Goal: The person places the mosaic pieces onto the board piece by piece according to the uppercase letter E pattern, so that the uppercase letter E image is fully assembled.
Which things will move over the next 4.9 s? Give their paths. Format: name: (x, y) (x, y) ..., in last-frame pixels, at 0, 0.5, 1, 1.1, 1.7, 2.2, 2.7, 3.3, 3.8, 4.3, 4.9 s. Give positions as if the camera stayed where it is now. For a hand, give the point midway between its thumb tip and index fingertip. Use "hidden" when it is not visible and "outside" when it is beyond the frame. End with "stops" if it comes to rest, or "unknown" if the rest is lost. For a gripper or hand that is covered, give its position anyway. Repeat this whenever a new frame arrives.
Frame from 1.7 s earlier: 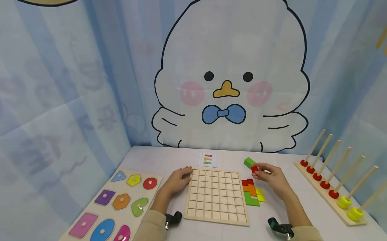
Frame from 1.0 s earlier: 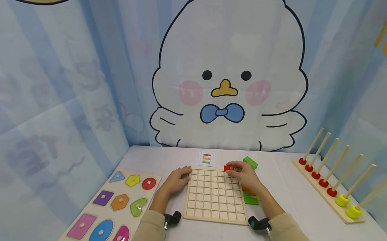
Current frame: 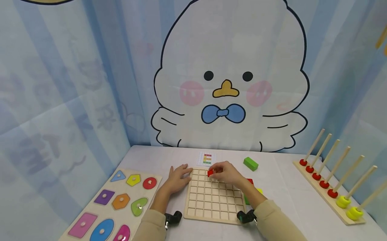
red square tile: (250, 181) (250, 181) (250, 181) (250, 181) (250, 181) (250, 181) (250, 181) (250, 181) (249, 181) (247, 170) (234, 168)
right hand: (210, 173) (209, 176) (209, 177) (210, 176) (228, 166) (243, 166) (248, 175) (249, 179) (249, 178) (247, 166) (235, 166)

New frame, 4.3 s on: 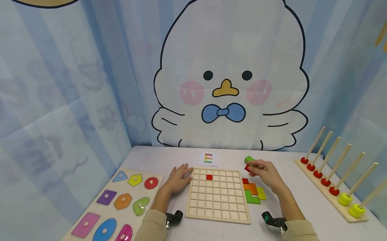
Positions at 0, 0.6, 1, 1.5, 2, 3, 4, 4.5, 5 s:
red square tile: (248, 169) (235, 167) (223, 171) (217, 174) (217, 176) stops
right hand: (248, 164) (236, 165) (223, 170) (217, 174) (217, 176) (220, 171) (239, 169) (243, 176) (243, 179)

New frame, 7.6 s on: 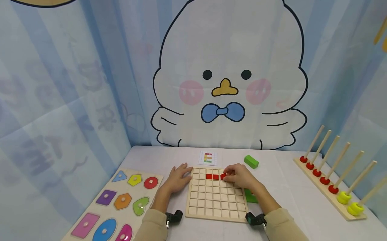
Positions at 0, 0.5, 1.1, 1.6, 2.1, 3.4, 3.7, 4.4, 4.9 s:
right hand: (224, 176) (224, 176) (224, 177) (228, 171) (238, 169) (257, 182) (259, 186) (258, 184) (259, 182)

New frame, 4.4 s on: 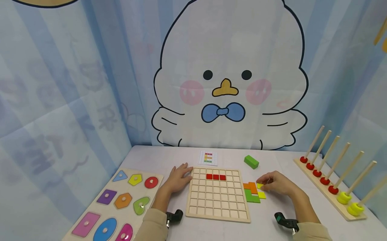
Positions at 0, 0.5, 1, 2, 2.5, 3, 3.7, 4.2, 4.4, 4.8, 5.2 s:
yellow square tile: (260, 186) (261, 185) (252, 173) (220, 175) (212, 179) (210, 181) stops
right hand: (259, 185) (259, 182) (252, 171) (222, 175) (214, 179) (211, 181) (210, 181) (214, 178) (220, 173) (232, 169) (239, 170)

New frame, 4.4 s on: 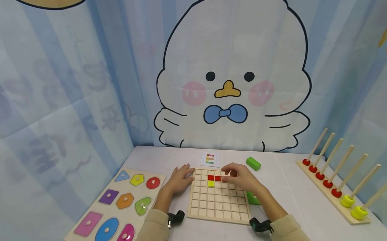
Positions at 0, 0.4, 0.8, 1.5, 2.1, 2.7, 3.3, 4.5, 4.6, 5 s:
orange square tile: (248, 188) (248, 188) (248, 188) (248, 188) (248, 187) (248, 185) (244, 179) (226, 177) (223, 177) (215, 177)
right hand: (222, 174) (234, 170) (241, 172) (247, 182) (246, 186) (246, 185) (244, 175) (227, 176) (225, 176) (217, 177)

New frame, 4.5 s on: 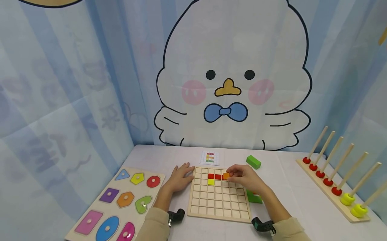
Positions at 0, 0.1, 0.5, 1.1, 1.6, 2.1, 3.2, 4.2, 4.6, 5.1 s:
orange square tile: (226, 176) (224, 176) (215, 176) (212, 186) stops
right hand: (227, 175) (225, 175) (217, 176) (213, 185) (215, 185) (235, 170) (252, 177) (253, 183) (253, 181) (253, 175)

